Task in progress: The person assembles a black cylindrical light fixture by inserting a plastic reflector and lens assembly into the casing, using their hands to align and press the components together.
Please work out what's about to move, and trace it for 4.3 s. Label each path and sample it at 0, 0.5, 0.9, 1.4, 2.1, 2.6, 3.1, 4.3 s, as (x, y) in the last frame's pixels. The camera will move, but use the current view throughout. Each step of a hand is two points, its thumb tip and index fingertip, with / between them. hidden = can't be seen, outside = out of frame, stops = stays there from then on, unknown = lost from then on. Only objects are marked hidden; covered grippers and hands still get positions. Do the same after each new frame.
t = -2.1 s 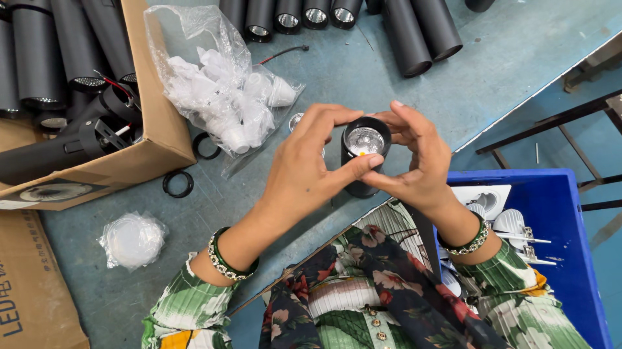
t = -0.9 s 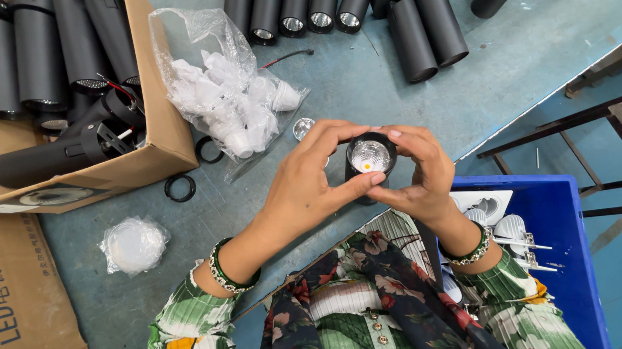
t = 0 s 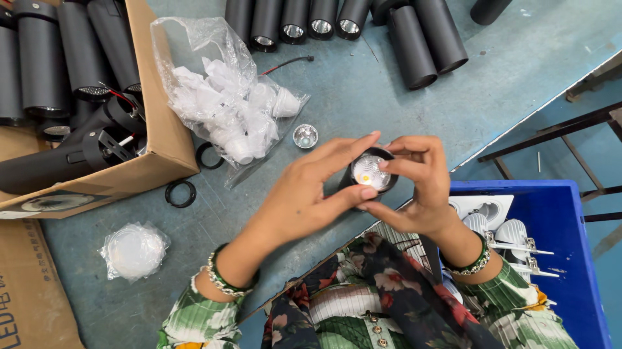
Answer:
black cylindrical light fixture with reflector: (370, 174) (356, 185) (352, 190) (353, 201) (365, 197) (369, 195) (371, 194) (380, 198)
left hand: (371, 195)/(377, 138) (340, 183)/(365, 151) (329, 180)/(365, 159) (349, 170)/(375, 171) (358, 169)/(375, 175) (360, 168)/(371, 176) (360, 166)/(371, 171) (361, 212)/(361, 168)
right hand: (360, 201)/(389, 161) (343, 211)/(371, 179) (352, 221)/(378, 166) (332, 223)/(372, 188) (340, 215)/(362, 184) (342, 210)/(368, 185) (346, 216)/(370, 182) (369, 235)/(389, 176)

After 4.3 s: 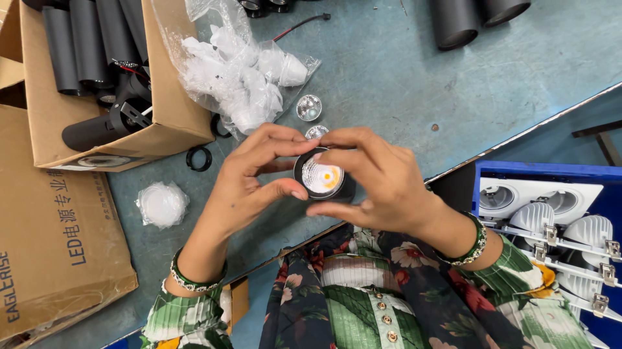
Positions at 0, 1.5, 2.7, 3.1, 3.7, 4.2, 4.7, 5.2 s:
black cylindrical light fixture with reflector: (325, 177) (285, 175) (288, 175) (292, 177) (293, 178) (296, 182) (300, 186) (307, 183)
left hand: (306, 189)/(310, 144) (276, 184)/(277, 143) (282, 193)/(274, 149) (286, 196)/(278, 155) (294, 222)/(286, 134) (280, 214)/(321, 154) (277, 208)/(312, 160) (308, 147)/(317, 152)
right hand: (312, 213)/(328, 155) (308, 179)/(321, 156) (320, 175)/(323, 152) (306, 200)/(316, 162) (306, 194)/(321, 175) (303, 211)/(314, 175) (302, 208)/(305, 176) (302, 199)/(308, 175)

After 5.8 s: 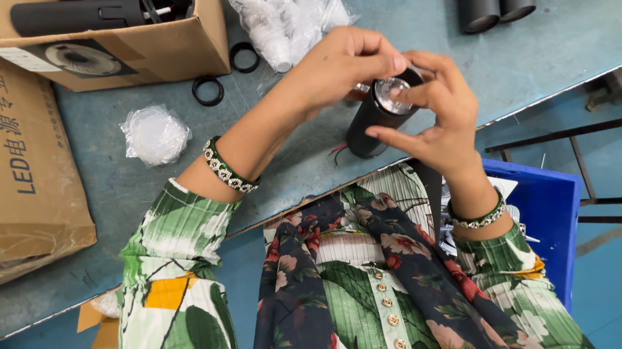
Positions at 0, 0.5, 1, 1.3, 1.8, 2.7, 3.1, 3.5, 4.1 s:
black cylindrical light fixture with reflector: (383, 112) (392, 96) (385, 104) (389, 104) (392, 108) (392, 109) (396, 115) stops
left hand: (398, 63)/(395, 75) (403, 38)/(402, 49) (399, 61)/(389, 55) (409, 125)/(399, 66) (407, 132)/(395, 66) (407, 142)/(392, 68) (409, 148)/(394, 77) (406, 134)/(393, 72) (401, 144)/(389, 80)
right hand: (371, 126)/(400, 93) (381, 111)/(406, 67) (372, 128)/(399, 88) (381, 136)/(400, 100) (388, 139)/(406, 74) (408, 135)/(408, 83) (408, 141)/(410, 88) (411, 136)/(408, 86) (400, 159)/(412, 104)

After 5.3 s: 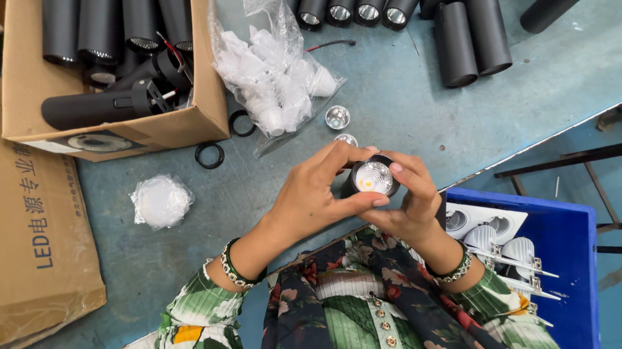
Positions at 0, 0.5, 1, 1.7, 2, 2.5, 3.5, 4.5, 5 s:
black cylindrical light fixture with reflector: (370, 180) (375, 184) (387, 176) (405, 167) (403, 171) (397, 180) stops
left hand: (384, 202)/(368, 154) (389, 208)/(376, 156) (405, 206)/(394, 145) (433, 193)/(411, 128) (433, 182)/(418, 150) (420, 185)/(414, 157) (403, 208)/(391, 175) (386, 201)/(395, 169) (389, 203)/(393, 177)
right hand: (350, 196)/(396, 168) (354, 205)/(412, 171) (395, 197)/(393, 151) (374, 182)/(377, 156) (369, 197)/(374, 163) (367, 200)/(368, 161) (378, 238)/(426, 169) (370, 226)/(426, 171) (392, 206)/(421, 182)

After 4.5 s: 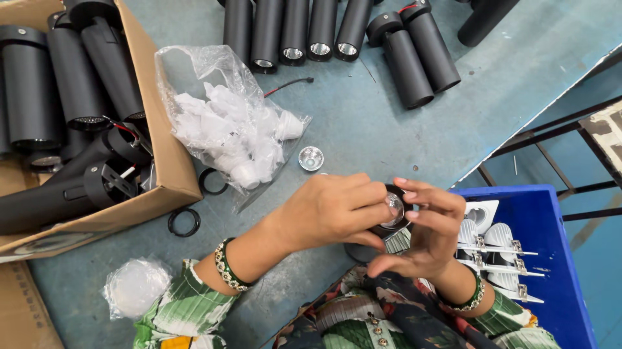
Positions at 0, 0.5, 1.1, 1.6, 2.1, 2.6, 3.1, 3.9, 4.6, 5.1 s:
black cylindrical light fixture with reflector: (381, 217) (382, 218) (379, 230) (387, 238) (393, 249) (386, 251) (409, 222) (412, 230) (417, 214) (409, 216)
left hand: (381, 247)/(384, 214) (384, 245)/(383, 221) (372, 240)/(368, 191) (386, 214)/(372, 212) (384, 235)/(382, 217) (384, 234)/(372, 228) (412, 244)/(407, 198) (414, 214)/(400, 209) (414, 201)/(401, 189) (413, 213)/(412, 188)
right hand: (370, 273)/(414, 210) (386, 246)/(410, 218) (379, 251)/(403, 215) (387, 256)/(404, 243) (407, 269)/(411, 242) (391, 272)/(401, 262) (440, 229)/(435, 219) (399, 255)/(432, 243) (432, 228)/(447, 212) (402, 241)/(425, 213)

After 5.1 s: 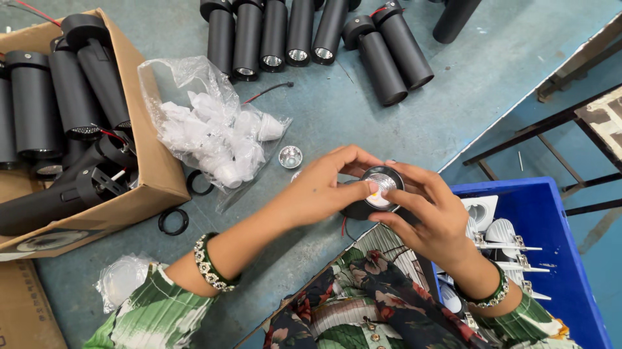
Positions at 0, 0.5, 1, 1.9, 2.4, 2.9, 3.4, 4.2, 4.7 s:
black cylindrical light fixture with reflector: (375, 193) (375, 192) (370, 189) (372, 188) (365, 184) (361, 187) (358, 176) (356, 185) (368, 178)
left hand: (377, 188)/(379, 167) (371, 181)/(376, 171) (365, 176)/(365, 167) (369, 167)/(366, 161) (364, 161)/(365, 158) (363, 164)/(353, 166) (356, 156)/(353, 145) (366, 157)/(349, 161) (372, 209)/(371, 184)
right hand: (372, 218)/(388, 188) (368, 217)/(387, 189) (369, 218)/(387, 182) (363, 214)/(391, 184) (367, 207)/(392, 176) (365, 202)/(380, 189) (381, 182)/(381, 170) (366, 198)/(374, 188) (386, 200)/(391, 163)

